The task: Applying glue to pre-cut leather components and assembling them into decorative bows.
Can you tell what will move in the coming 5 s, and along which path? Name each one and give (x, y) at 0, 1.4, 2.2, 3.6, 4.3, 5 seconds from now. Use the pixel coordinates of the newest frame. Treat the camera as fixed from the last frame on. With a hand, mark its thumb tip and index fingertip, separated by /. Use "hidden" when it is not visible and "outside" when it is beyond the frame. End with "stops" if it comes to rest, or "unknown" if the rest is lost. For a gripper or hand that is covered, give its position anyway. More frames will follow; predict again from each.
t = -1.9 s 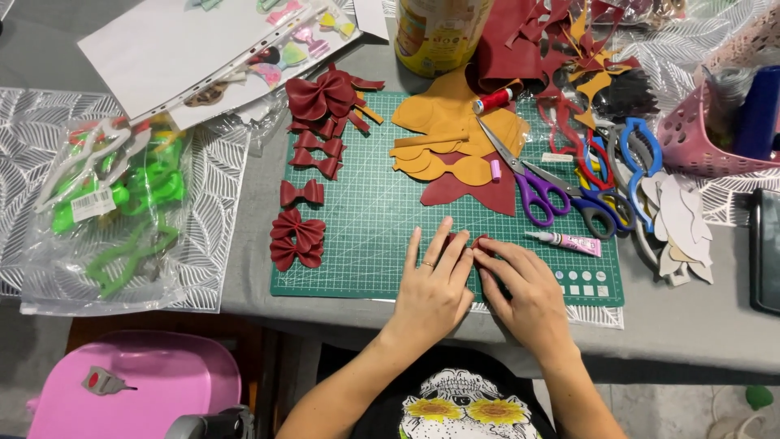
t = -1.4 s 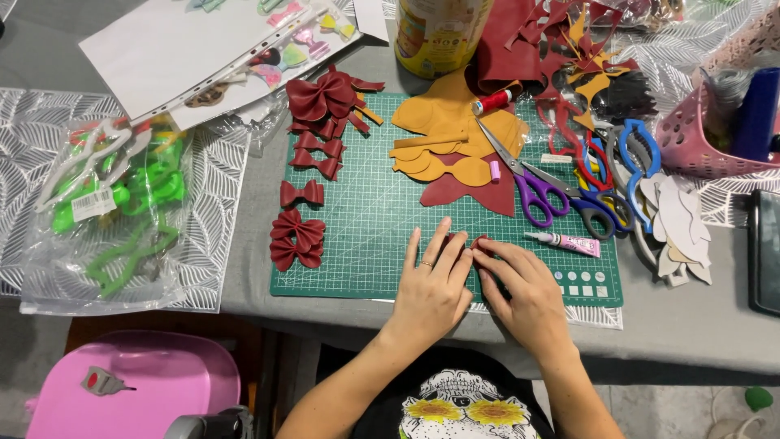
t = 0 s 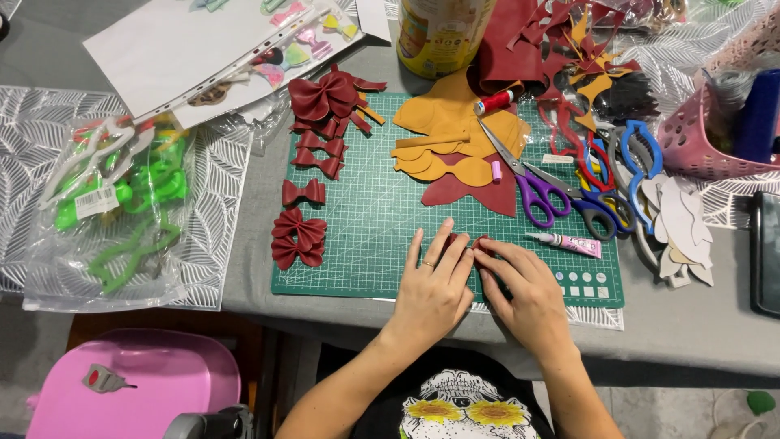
small dark red leather bow: (472, 245) (478, 257) (482, 254) (323, 131) stops
yellow-backed red two-lobed leather cutout: (450, 168) (450, 168) (450, 168) (466, 170) (475, 169) (456, 230)
left hand: (462, 278)/(471, 251) (467, 273)/(471, 255) (466, 260)/(465, 242) (469, 187)/(457, 163) (467, 168)/(456, 183) (434, 236)/(449, 239)
right hand: (480, 267)/(471, 251) (519, 300)/(517, 314) (518, 298)/(520, 316) (526, 292)/(533, 306) (565, 265)/(577, 233) (571, 270)/(571, 254)

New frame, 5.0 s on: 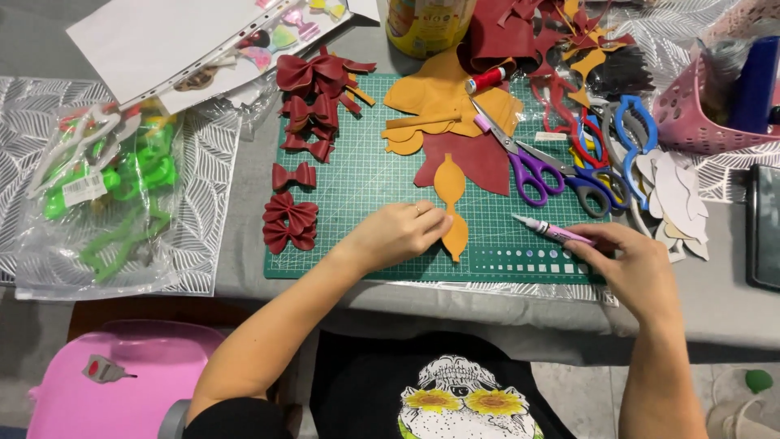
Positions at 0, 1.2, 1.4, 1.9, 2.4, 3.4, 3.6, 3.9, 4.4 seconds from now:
yellow-backed red two-lobed leather cutout: (451, 209) (453, 192) (453, 192) (453, 191) (452, 192) (457, 190) (452, 209) stops
pink glue tube: (556, 232) (503, 214) (502, 214) (500, 215) (500, 215) (550, 205) stops
left hand: (429, 217)/(444, 218) (437, 272)/(458, 229) (437, 273)/(459, 229) (437, 274)/(459, 230) (436, 272)/(458, 230) (448, 217)/(433, 238) (444, 247)/(443, 241) (445, 241)/(441, 239) (446, 233)/(430, 242)
right hand: (568, 247)/(568, 231) (520, 196)/(521, 197) (518, 197)/(518, 198) (513, 200)/(514, 200) (512, 202)/(515, 201) (569, 218)/(571, 207) (487, 250)/(483, 233) (469, 239)/(473, 238) (467, 233)/(477, 242)

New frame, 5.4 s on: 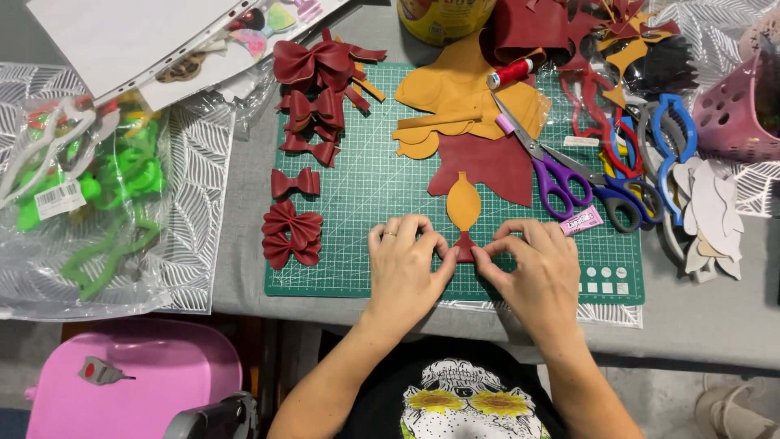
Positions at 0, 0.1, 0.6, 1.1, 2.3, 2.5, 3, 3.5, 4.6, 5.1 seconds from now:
pink glue tube: (579, 222) (579, 222) (579, 222) (579, 222) (578, 222) (582, 175) (501, 150) stops
left hand: (456, 249)/(438, 262) (454, 249)/(440, 253) (457, 250)/(465, 239) (459, 269)/(465, 237) (450, 276)/(466, 241) stops
right hand: (480, 246)/(490, 255) (480, 248)/(490, 257) (480, 247)/(491, 256) (585, 222)/(602, 206) (609, 220)/(610, 205) (618, 161)/(610, 155) (530, 130)/(535, 124) (526, 130)/(533, 124) stops

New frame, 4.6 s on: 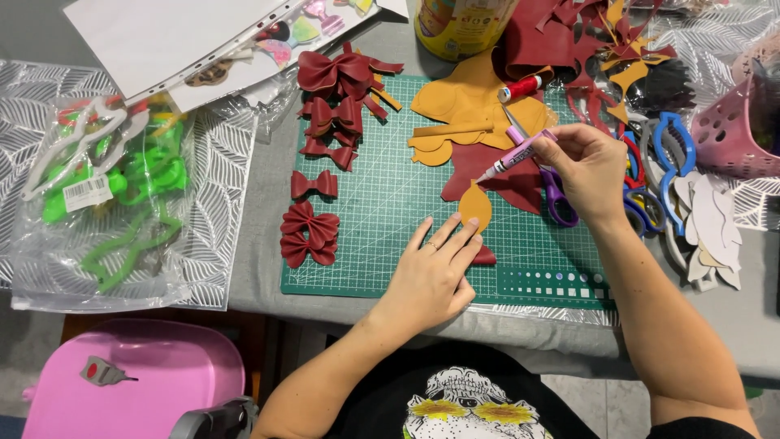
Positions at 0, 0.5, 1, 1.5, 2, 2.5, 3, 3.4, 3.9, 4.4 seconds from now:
yellow-backed red two-lobed leather cutout: (477, 222) (477, 223) (476, 224) (475, 224) (474, 225) (472, 224) (476, 228) (479, 237) stops
pink glue tube: (514, 159) (514, 159) (559, 155) (586, 252) (622, 258) stops
left hand: (461, 279)/(480, 239) (461, 280)/(479, 240) (462, 277)/(480, 242) (460, 280)/(476, 243) (464, 287)/(479, 241) (470, 294)/(476, 240) stops
right hand: (535, 139)/(543, 131) (535, 139)/(544, 130) (593, 138)/(596, 133) (614, 248)/(619, 243) (494, 205)/(498, 189) (477, 213)/(484, 196) (486, 212)/(484, 196) (495, 219)/(490, 210) (490, 222)/(489, 218) (493, 224)/(489, 221)

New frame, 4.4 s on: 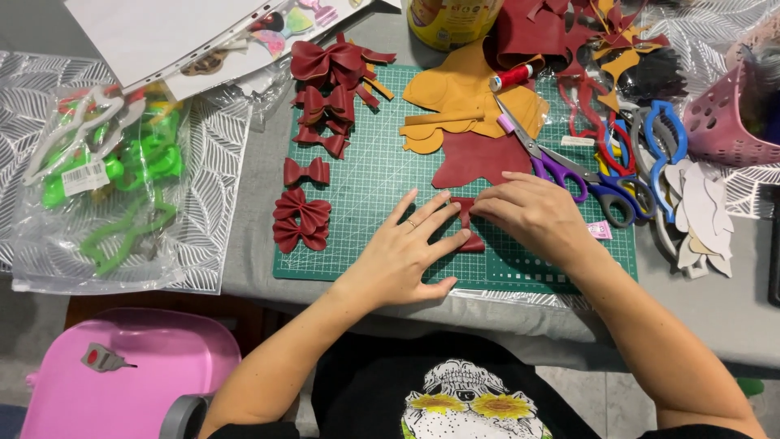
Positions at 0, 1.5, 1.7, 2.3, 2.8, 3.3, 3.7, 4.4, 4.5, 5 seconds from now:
left hand: (456, 281)/(468, 236) (464, 282)/(468, 221) (465, 281)/(469, 223) (473, 269)/(468, 229) (470, 269)/(475, 226) (470, 268)/(477, 228) (470, 268)/(478, 228) (469, 265)/(477, 229) stops
right hand: (481, 209)/(477, 206) (483, 211)/(479, 214) (483, 212)/(478, 214) (563, 208)/(575, 201) (596, 222)/(602, 220) (585, 233)/(591, 228) (577, 235)/(590, 231) (571, 234)/(585, 231) stops

